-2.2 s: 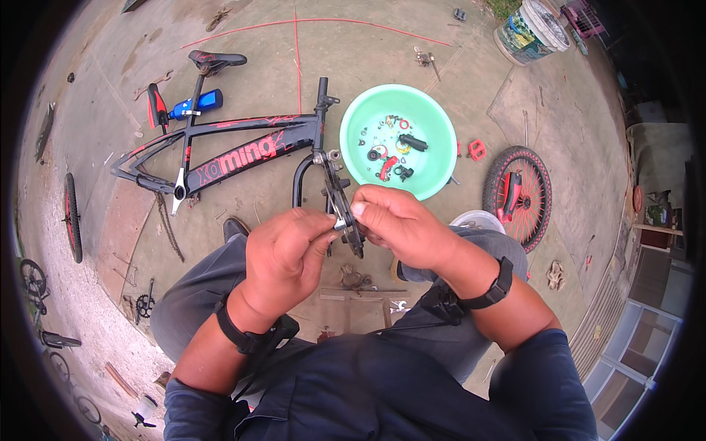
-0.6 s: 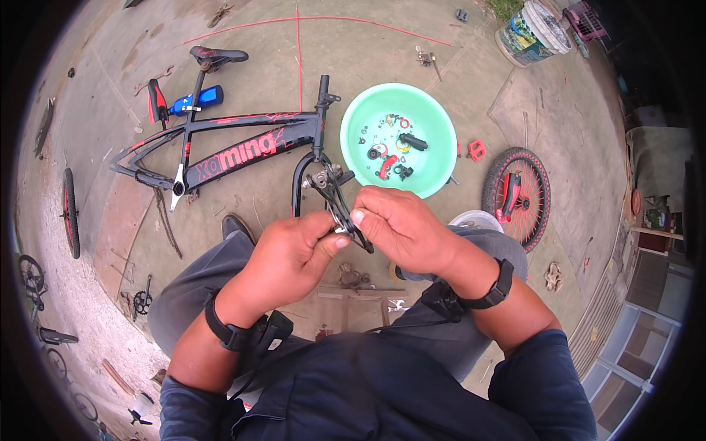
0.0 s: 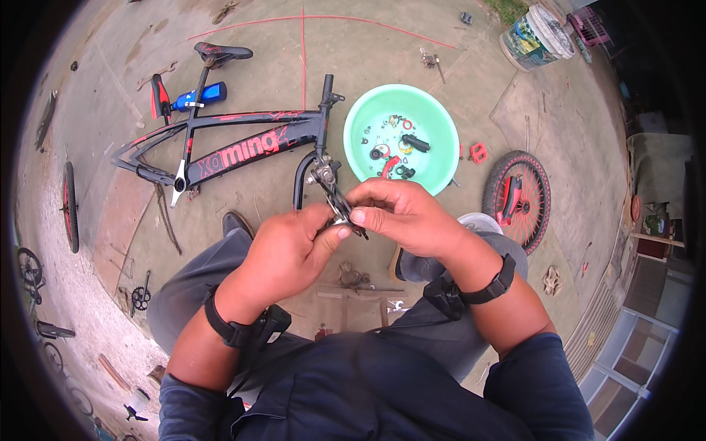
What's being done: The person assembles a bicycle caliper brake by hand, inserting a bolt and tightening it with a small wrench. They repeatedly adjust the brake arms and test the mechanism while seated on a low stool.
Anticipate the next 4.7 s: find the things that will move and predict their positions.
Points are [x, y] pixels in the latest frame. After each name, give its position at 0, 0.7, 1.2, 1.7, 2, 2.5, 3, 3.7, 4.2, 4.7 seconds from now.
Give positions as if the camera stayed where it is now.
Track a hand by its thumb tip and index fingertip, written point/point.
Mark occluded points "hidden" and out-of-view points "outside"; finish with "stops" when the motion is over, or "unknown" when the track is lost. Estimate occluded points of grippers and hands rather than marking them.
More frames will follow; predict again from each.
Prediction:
black caliper brake with long silver bolt: [338, 202] [351, 172] [354, 165] [348, 160] [347, 160] [331, 184] [331, 204] [334, 205] [336, 209] [350, 179]
left hand: [341, 232]/[333, 223] [333, 226]/[325, 209] [324, 215]/[312, 203] [316, 208]/[307, 207] [318, 210]/[312, 200] [293, 210]/[296, 152] [322, 255]/[303, 165] [305, 218]/[298, 180] [316, 238]/[303, 177] [304, 211]/[300, 162]
right hand: [352, 215]/[340, 210] [368, 196]/[351, 176] [373, 184]/[355, 169] [371, 187]/[352, 169] [369, 190]/[350, 165] [363, 215]/[344, 185] [365, 230]/[350, 202] [363, 233]/[352, 207] [363, 232]/[351, 207] [366, 200]/[357, 181]

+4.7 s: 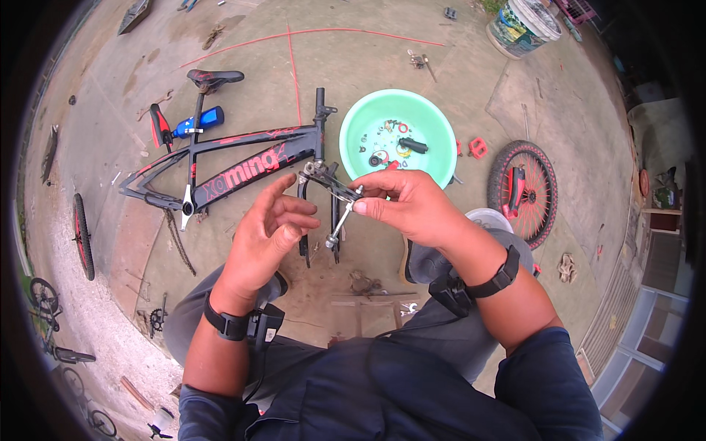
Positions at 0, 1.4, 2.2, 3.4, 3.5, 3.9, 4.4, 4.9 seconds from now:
black caliper brake with long silver bolt: [340, 191] [355, 175] [351, 175] [354, 176] [356, 178] stops
left hand: [294, 227]/[293, 179] [306, 210]/[317, 199] [310, 210]/[320, 201] [308, 210]/[320, 199] [308, 210]/[320, 200] [309, 211]/[322, 200] [288, 193]/[287, 179] [316, 215]/[330, 214]
right hand: [356, 209]/[348, 192] [370, 179]/[358, 180] [370, 185]/[353, 180] [370, 196]/[357, 178] [369, 198]/[357, 180] [370, 194]/[357, 182] [383, 183]/[362, 172] [383, 179]/[362, 174]

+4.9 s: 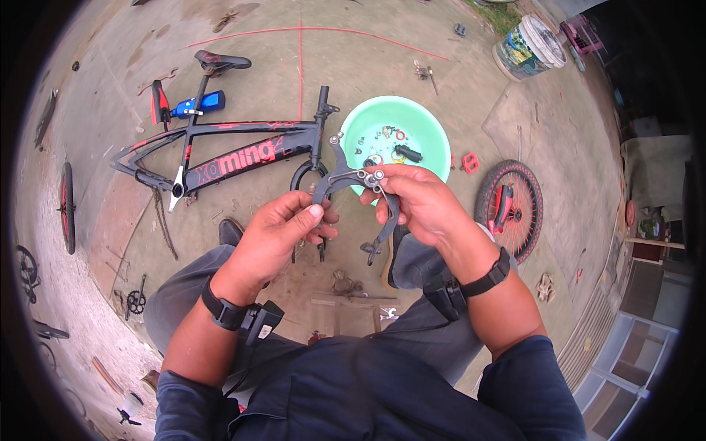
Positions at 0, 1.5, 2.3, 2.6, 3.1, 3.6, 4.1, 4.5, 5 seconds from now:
black caliper brake with long silver bolt: [357, 180] [335, 161] [330, 169] [330, 166] [331, 164] [333, 159] [340, 160] [337, 170] [335, 186]
left hand: [316, 208]/[328, 208] [299, 194]/[309, 190] [301, 200]/[304, 182] [301, 198]/[299, 178] [300, 198]/[299, 184] [302, 197]/[298, 169] [304, 193]/[307, 185] [293, 183]/[317, 195] [329, 218]/[332, 219]
right hand: [384, 180]/[364, 173] [371, 184]/[355, 177] [366, 195]/[357, 178] [368, 195]/[357, 174] [377, 200]/[357, 169] [381, 192]/[361, 165] [384, 191]/[365, 173] [373, 203]/[353, 177] [357, 211]/[348, 201]

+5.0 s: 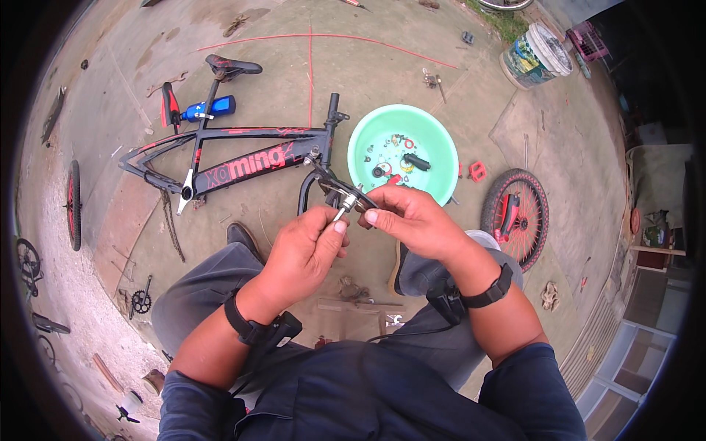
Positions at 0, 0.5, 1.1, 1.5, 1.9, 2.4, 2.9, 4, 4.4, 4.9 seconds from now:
black caliper brake with long silver bolt: [346, 194] [345, 194] [360, 204] [367, 195] [367, 194] [368, 195] [359, 202] [355, 224] [349, 224] [344, 219]
left hand: [340, 226]/[343, 227] [336, 227]/[338, 226] [344, 238]/[339, 223] [345, 238]/[337, 215] [343, 234]/[335, 216] [342, 229]/[340, 223] [342, 228]/[340, 234] [337, 230]/[349, 256] [350, 242]/[353, 256] [349, 243]/[344, 244]
right hand: [368, 219]/[359, 209] [383, 196]/[370, 190] [375, 208]/[361, 186] [380, 197]/[370, 179] [380, 197]/[369, 179] [380, 196]/[369, 179] [372, 207]/[360, 187] [372, 232]/[368, 222] [369, 238]/[368, 232] [366, 229]/[363, 226]

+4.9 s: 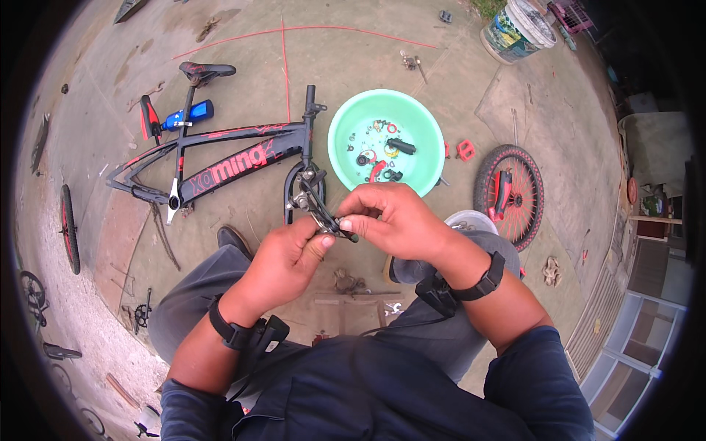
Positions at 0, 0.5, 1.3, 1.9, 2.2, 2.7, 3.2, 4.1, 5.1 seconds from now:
black caliper brake with long silver bolt: [321, 214] [287, 205] [242, 172] [248, 168] [255, 172] [269, 176] [279, 178] [333, 215] [318, 214]
left hand: [329, 239]/[324, 239] [296, 224]/[301, 231] [232, 180]/[253, 187] [225, 175]/[251, 183] [232, 176]/[258, 186] [239, 177]/[265, 186] [252, 179]/[265, 207] [332, 221]/[342, 241] [321, 224]/[325, 238]
right hand: [344, 222]/[342, 219] [427, 139]/[412, 133] [482, 125]/[473, 119] [500, 119]/[492, 109] [493, 121]/[485, 111] [492, 122]/[485, 108] [491, 125]/[483, 110] [370, 231]/[360, 214] [408, 169]/[402, 161]

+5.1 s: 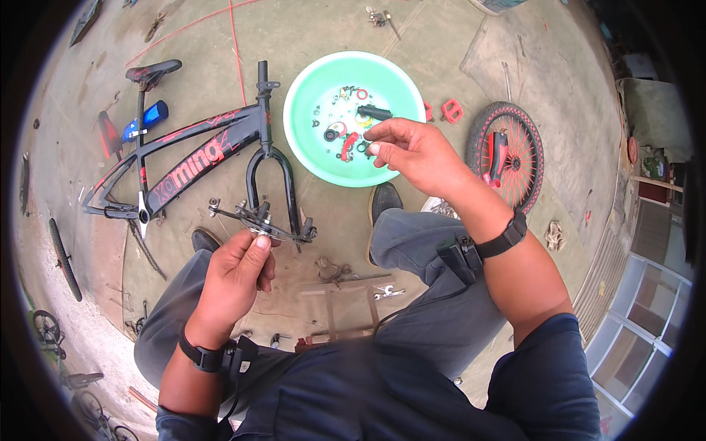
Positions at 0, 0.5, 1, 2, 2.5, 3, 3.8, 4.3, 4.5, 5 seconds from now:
black caliper brake with long silver bolt: [263, 225] [242, 210] [243, 198] [243, 187] [241, 181] [244, 178] [252, 248] stops
small silver cap nut: hidden hidden hidden hidden hidden [317, 106] [282, 254] stops
left hand: [266, 238]/[277, 251] [243, 220]/[254, 237] [245, 206]/[255, 221] [244, 193]/[253, 209] [242, 185]/[251, 202] [252, 185]/[256, 204] [268, 289]/[272, 267] [271, 290]/[271, 280] [269, 294]/[278, 266] [267, 294]/[276, 280]
right hand: [372, 150]/[365, 139] [349, 151]/[351, 148] [341, 157]/[335, 157] [330, 145]/[331, 144] [341, 112]/[341, 108] [318, 106]/[318, 108] [290, 270]/[277, 248] [292, 262]/[278, 246] stops

